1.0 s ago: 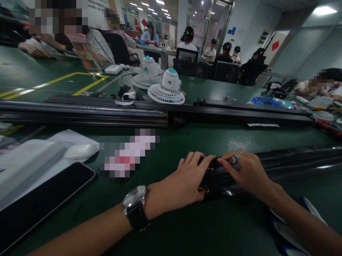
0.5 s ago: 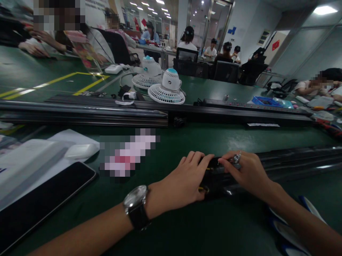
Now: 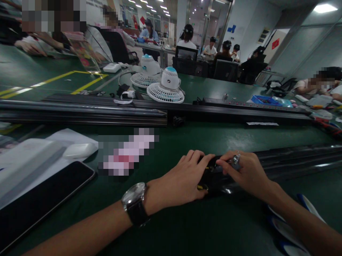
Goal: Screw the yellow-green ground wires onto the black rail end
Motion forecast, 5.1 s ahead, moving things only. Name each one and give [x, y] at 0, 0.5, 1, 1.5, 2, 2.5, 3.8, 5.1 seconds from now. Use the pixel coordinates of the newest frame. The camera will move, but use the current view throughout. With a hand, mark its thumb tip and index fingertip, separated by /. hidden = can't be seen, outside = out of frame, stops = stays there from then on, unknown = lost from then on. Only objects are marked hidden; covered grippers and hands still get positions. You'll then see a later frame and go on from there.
small metal hand driver: [230, 162] [227, 166] [226, 167] [229, 166] [228, 166] [231, 162] [227, 166] [231, 173]
left hand: [208, 193]/[217, 159] [211, 194]/[218, 156] [210, 194]/[217, 159] [209, 193]/[219, 161] [208, 194]/[218, 162] [208, 194]/[217, 162] [208, 197]/[211, 165] [209, 202]/[214, 190]
right hand: [218, 163]/[218, 165] [217, 164]/[218, 167] [216, 167]/[216, 169] [219, 165]/[219, 169] [219, 166]/[219, 170] [221, 164]/[221, 166] [218, 167]/[219, 171] [220, 180]/[219, 176]

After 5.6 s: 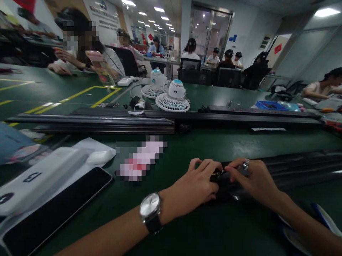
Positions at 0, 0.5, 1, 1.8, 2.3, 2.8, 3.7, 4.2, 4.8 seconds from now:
small metal hand driver: [239, 169] [239, 168] [240, 171] [236, 176] [240, 169] [237, 172] [237, 174] [241, 166] [241, 171]
left hand: [215, 197]/[218, 195] [214, 197]/[216, 193] [215, 199]/[219, 174] [216, 199]/[217, 170] [215, 199]/[214, 176] [216, 199]/[212, 179] [214, 198]/[214, 179] [212, 167]/[216, 170] [215, 170]/[224, 167]

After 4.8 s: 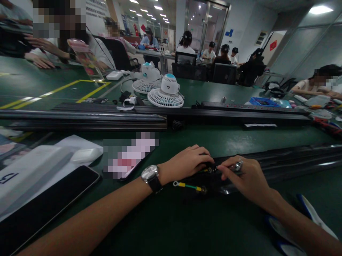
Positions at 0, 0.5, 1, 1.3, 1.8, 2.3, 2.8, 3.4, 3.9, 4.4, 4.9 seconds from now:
small metal hand driver: [230, 168] [240, 169] [229, 190] [225, 193] [232, 190] [236, 182] [235, 185] [234, 186] [226, 191] [222, 188] [224, 190]
left hand: [206, 167]/[215, 163] [209, 170]/[212, 169] [212, 170]/[211, 170] [212, 170]/[210, 170] [206, 171]/[212, 170] [204, 169]/[210, 171] [211, 171]/[212, 170] [209, 171]/[215, 172] [213, 173]/[215, 170] [209, 172]/[215, 174] [210, 173]/[217, 165]
right hand: [220, 167]/[222, 173] [228, 170]/[230, 173] [217, 195]/[221, 200] [212, 196]/[216, 200] [220, 193]/[223, 199] [223, 187]/[226, 191] [223, 188]/[226, 192] [221, 190]/[225, 194] [212, 194]/[216, 198] [214, 189]/[212, 196] [213, 194]/[215, 199]

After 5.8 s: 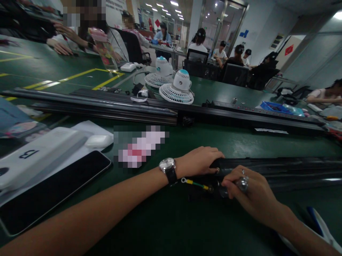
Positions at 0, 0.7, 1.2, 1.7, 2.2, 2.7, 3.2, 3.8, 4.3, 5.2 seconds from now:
small metal hand driver: [236, 185] [235, 192] [237, 192] [237, 195] [240, 191] [238, 189] [237, 189] [235, 191] [239, 192] [242, 191]
left hand: [219, 171]/[226, 162] [220, 173]/[225, 162] [221, 174]/[225, 161] [220, 174]/[225, 161] [220, 174]/[225, 161] [218, 172]/[225, 161] [219, 172]/[226, 162] [220, 173]/[225, 161] [220, 173]/[226, 161] [218, 172]/[220, 171]
right hand: [226, 186]/[227, 193] [226, 191]/[226, 197] [225, 191]/[226, 198] [225, 193]/[226, 201] [227, 189]/[229, 196] [226, 187]/[226, 193] [225, 187]/[225, 193] [225, 190]/[225, 196] [226, 189]/[226, 195] [228, 188]/[229, 195]

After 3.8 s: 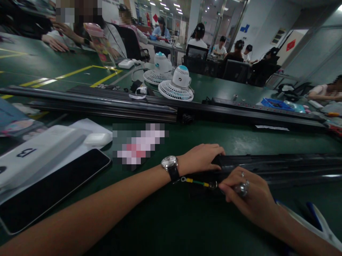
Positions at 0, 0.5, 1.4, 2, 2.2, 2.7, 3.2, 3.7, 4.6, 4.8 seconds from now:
small metal hand driver: [236, 188] [240, 189] [242, 188] [237, 188] [233, 191] [239, 189] [238, 186] [241, 187] [243, 196] [242, 194]
left hand: [220, 170]/[225, 158] [220, 170]/[226, 158] [218, 169]/[220, 168] [219, 170]/[216, 167] [219, 170]/[216, 168] [219, 169]/[218, 168] [218, 169]/[218, 168] [218, 169]/[230, 158] [219, 171]/[215, 157] [220, 171]/[215, 158]
right hand: [225, 187]/[226, 193] [226, 186]/[226, 192] [229, 185]/[229, 192] [223, 188]/[226, 199] [219, 190]/[220, 193] [225, 191]/[224, 187] [226, 187]/[227, 188] [227, 185]/[228, 188] [229, 193]/[229, 195] [229, 192]/[229, 194]

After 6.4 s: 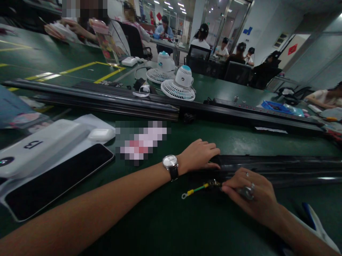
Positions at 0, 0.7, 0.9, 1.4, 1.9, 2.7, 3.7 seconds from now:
small metal hand driver: [239, 191] [241, 190] [244, 197] [244, 196] [243, 193] [239, 204] [239, 198]
left hand: [221, 169]/[217, 156] [221, 169]/[216, 157] [221, 169]/[217, 157] [221, 169]/[217, 157] [220, 169]/[216, 157] [221, 169]/[217, 157] [218, 167]/[215, 163]
right hand: [226, 189]/[228, 190] [228, 188]/[229, 190] [228, 193]/[229, 193] [231, 196]/[229, 196] [233, 195]/[229, 195] [231, 205]/[227, 201] [229, 201]/[227, 200]

